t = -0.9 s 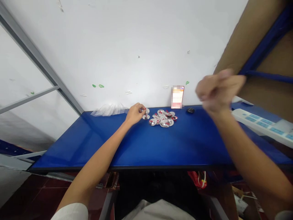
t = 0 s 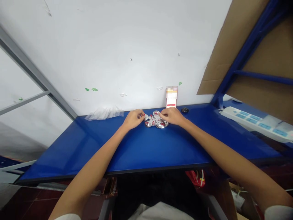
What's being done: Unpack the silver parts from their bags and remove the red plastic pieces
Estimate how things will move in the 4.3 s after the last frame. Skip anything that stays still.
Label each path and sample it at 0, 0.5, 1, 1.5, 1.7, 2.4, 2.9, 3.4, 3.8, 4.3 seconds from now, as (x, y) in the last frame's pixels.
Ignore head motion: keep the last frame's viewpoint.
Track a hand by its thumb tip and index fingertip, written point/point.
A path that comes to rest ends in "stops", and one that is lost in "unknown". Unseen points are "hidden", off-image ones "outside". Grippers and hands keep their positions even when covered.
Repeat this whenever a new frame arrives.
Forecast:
left hand: (144, 117)/(145, 117) (144, 118)/(145, 118) (143, 117)/(144, 118) (143, 117)/(144, 117) (144, 118)/(145, 118) (139, 117)/(142, 116) (136, 114)/(138, 115) (140, 116)/(141, 117) (142, 117)/(143, 117) (149, 117)/(148, 118)
right hand: (159, 114)/(167, 120) (156, 119)/(158, 121) (152, 128)/(151, 130) (149, 129)/(147, 122) (148, 128)/(147, 123) (151, 126)/(150, 124) (151, 126)/(150, 124) (155, 119)/(150, 117) (155, 117)/(151, 112) (153, 116)/(150, 112)

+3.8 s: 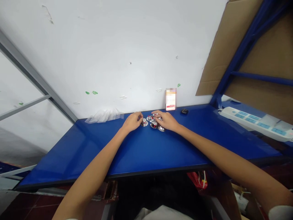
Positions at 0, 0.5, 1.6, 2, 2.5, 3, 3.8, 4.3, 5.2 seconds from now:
round silver metal disc: hidden hidden hidden hidden (143, 120) (143, 120) (143, 120) (143, 120) (151, 114)
left hand: (142, 119)/(143, 119) (149, 119)/(148, 120) (151, 118)/(151, 117) (151, 119)/(153, 116) (142, 122)/(140, 123) (140, 119)/(138, 121) (136, 113)/(137, 115) (136, 114)/(134, 119) (151, 113)/(150, 114)

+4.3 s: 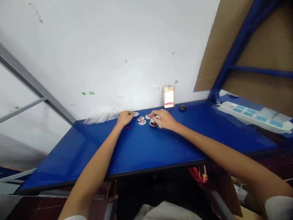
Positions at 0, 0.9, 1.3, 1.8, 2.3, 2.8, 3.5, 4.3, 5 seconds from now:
round silver metal disc: (141, 119) (149, 113) (149, 114) (136, 110) (136, 114) stops
small red plastic piece: hidden hidden (150, 114) (152, 114) (151, 115) (151, 116) (147, 116) (128, 127) hidden
left hand: (134, 113)/(132, 118) (149, 112)/(148, 112) (150, 114)/(151, 112) (142, 111)/(140, 107) (134, 114)/(138, 114) (137, 117)/(138, 115) (146, 117)/(148, 115) (130, 126)/(130, 127) (143, 123)/(144, 123)
right hand: (153, 116)/(150, 118) (151, 113)/(149, 112) (153, 115)/(151, 115) (154, 114)/(153, 114) (153, 116)/(151, 116) (153, 117)/(151, 117) (150, 118)/(149, 118) (150, 121)/(151, 124) (151, 120)/(151, 123)

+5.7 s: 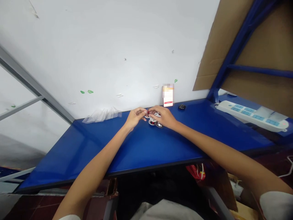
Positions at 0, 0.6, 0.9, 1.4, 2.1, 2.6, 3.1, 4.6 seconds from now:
round silver metal disc: (147, 114) (147, 113) (147, 114) (142, 110) (136, 113) stops
small red plastic piece: (148, 113) (149, 113) (149, 114) (150, 113) (149, 114) (145, 117) (127, 126) hidden
left hand: (148, 112)/(148, 113) (149, 111)/(149, 112) (151, 115)/(150, 113) (140, 110)/(140, 109) (134, 110)/(133, 111) (142, 118)/(144, 119) (128, 126)/(127, 125) (146, 111)/(148, 107)

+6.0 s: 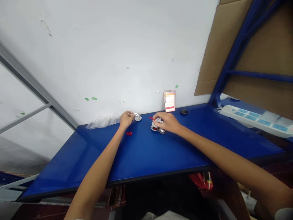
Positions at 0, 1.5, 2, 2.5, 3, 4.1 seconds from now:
small red plastic piece: (152, 119) (150, 120) (148, 123) (131, 131) (130, 134) hidden
left hand: (135, 115)/(134, 115) (139, 120)/(139, 116) (148, 123)/(149, 123) (132, 130)/(131, 132) (138, 125)/(133, 129) (153, 121)/(152, 121)

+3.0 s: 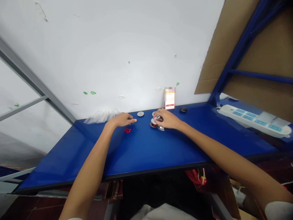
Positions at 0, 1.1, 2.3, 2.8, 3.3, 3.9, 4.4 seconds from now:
small red plastic piece: hidden hidden (137, 122) (131, 128) (132, 129) (130, 129) (128, 129)
left hand: (137, 121)/(132, 126) (152, 118)/(151, 117) (134, 122)/(135, 123) (132, 124)/(130, 126) (131, 130)/(133, 129) (130, 132)/(132, 131) (127, 129)/(129, 128)
right hand: (155, 121)/(154, 119) (152, 116)/(151, 116) (151, 123)/(151, 114) stops

